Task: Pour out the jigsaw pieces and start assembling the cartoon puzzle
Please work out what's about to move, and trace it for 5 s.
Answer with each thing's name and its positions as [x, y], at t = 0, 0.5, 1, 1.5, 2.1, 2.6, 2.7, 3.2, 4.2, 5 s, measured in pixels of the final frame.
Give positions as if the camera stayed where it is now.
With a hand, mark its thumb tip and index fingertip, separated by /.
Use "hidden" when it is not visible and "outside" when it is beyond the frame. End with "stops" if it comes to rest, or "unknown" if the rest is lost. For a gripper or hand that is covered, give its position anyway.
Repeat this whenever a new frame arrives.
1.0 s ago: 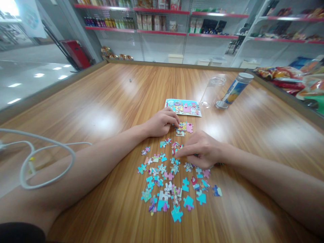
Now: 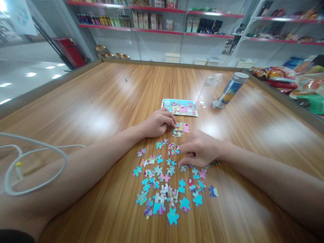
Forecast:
left hand: [166, 124]/[176, 130] [168, 123]/[176, 130] [168, 124]/[175, 130] [168, 124]/[175, 130] [167, 123]/[176, 130] [169, 129]/[179, 133] stops
right hand: [179, 166]/[193, 157] [180, 162]/[175, 164] [185, 135]/[179, 141] [186, 133]/[189, 145] [183, 135]/[198, 142] [181, 135]/[199, 138] [180, 136]/[200, 137] [181, 140]/[201, 141] [179, 166]/[191, 162] [179, 197]/[170, 195]

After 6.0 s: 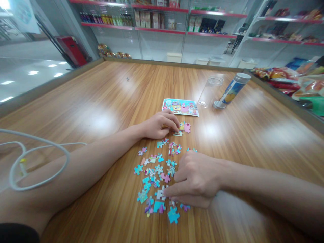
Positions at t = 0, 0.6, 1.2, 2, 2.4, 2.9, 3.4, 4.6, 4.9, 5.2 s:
right hand: [176, 198]/[174, 196] [178, 197]/[178, 197] [177, 196]/[184, 195] [161, 214]/[161, 211] [162, 212]/[163, 211] [154, 216]/[163, 207] [154, 207]/[155, 194] [145, 216]/[138, 170] [161, 174]/[164, 162] [169, 159]/[176, 161]

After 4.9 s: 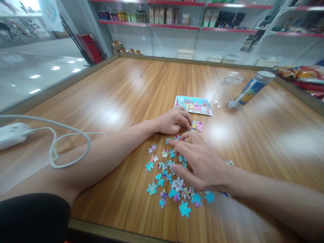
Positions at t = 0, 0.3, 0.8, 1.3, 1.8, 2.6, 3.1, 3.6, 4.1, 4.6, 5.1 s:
turquoise and magenta puzzle piece: [174, 194] [174, 194] [174, 194] [174, 194] [174, 194] [174, 194] [174, 194] [174, 194] [174, 194] [173, 201] [169, 204]
right hand: [174, 168]/[176, 158] [182, 155]/[189, 158] [196, 137]/[195, 150] [193, 145]/[189, 155] [193, 143]/[191, 152] [193, 145]/[193, 157] [195, 151]/[205, 162] [197, 166]/[211, 171] [195, 187]/[208, 189] [197, 204]/[214, 201] [193, 203]/[206, 203]

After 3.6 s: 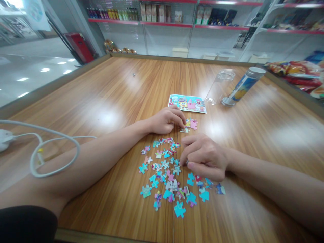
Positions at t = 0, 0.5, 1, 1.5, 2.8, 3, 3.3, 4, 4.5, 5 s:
small turquoise puzzle piece: hidden hidden hidden hidden hidden hidden [202, 152] [202, 152] [199, 151] [190, 142]
turquoise and magenta puzzle piece: [169, 196] [169, 196] [166, 203] [163, 206] stops
left hand: [174, 123]/[186, 131] [174, 123]/[186, 131] [174, 124]/[186, 131] [175, 123]/[186, 131] [174, 124]/[186, 131] [174, 124]/[186, 131] [174, 124]/[186, 131] [174, 124]/[185, 131] [172, 123]/[188, 126] [172, 122]/[188, 124]
right hand: [191, 166]/[205, 169] [189, 187]/[202, 188] [191, 204]/[208, 199] [187, 204]/[201, 202] [192, 138]/[191, 150] [196, 135]/[197, 149] [199, 136]/[202, 148] [201, 137]/[220, 137] [199, 149]/[212, 139] [196, 139]/[210, 134]

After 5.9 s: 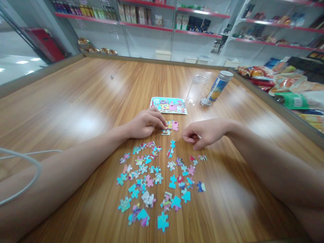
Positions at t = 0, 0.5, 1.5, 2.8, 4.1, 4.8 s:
yellow and pink patterned puzzle piece: [168, 196] [168, 196] [168, 196] [168, 196] [163, 191] [165, 184]
right hand: [196, 152]/[196, 143] [195, 159]/[196, 144] [191, 169]/[197, 151] [182, 178]/[194, 157] [167, 194]/[171, 185] [169, 188]/[174, 179]

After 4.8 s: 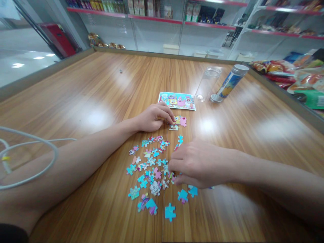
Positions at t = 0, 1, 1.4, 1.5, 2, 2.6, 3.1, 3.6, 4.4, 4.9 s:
pink puzzle piece: [204, 163] [204, 163] [204, 163] [204, 163] [204, 163] [204, 163] [203, 163] [203, 162] [191, 125] [188, 123]
yellow and pink patterned puzzle piece: [172, 178] [188, 125] [188, 125] [187, 125] [189, 120] [196, 141] hidden hidden [198, 144] [198, 144]
left hand: [162, 121]/[174, 127] [171, 126]/[183, 126] [171, 126]/[182, 127] [170, 126]/[182, 127] [169, 126]/[181, 128] stops
right hand: [177, 181]/[181, 174] [189, 128]/[194, 126] [188, 127]/[190, 123] [188, 126]/[190, 124] [188, 121]/[190, 118] [197, 146]/[194, 140] [201, 168]/[205, 166] [201, 165]/[202, 163] [191, 130]/[190, 124] [190, 127]/[189, 123]

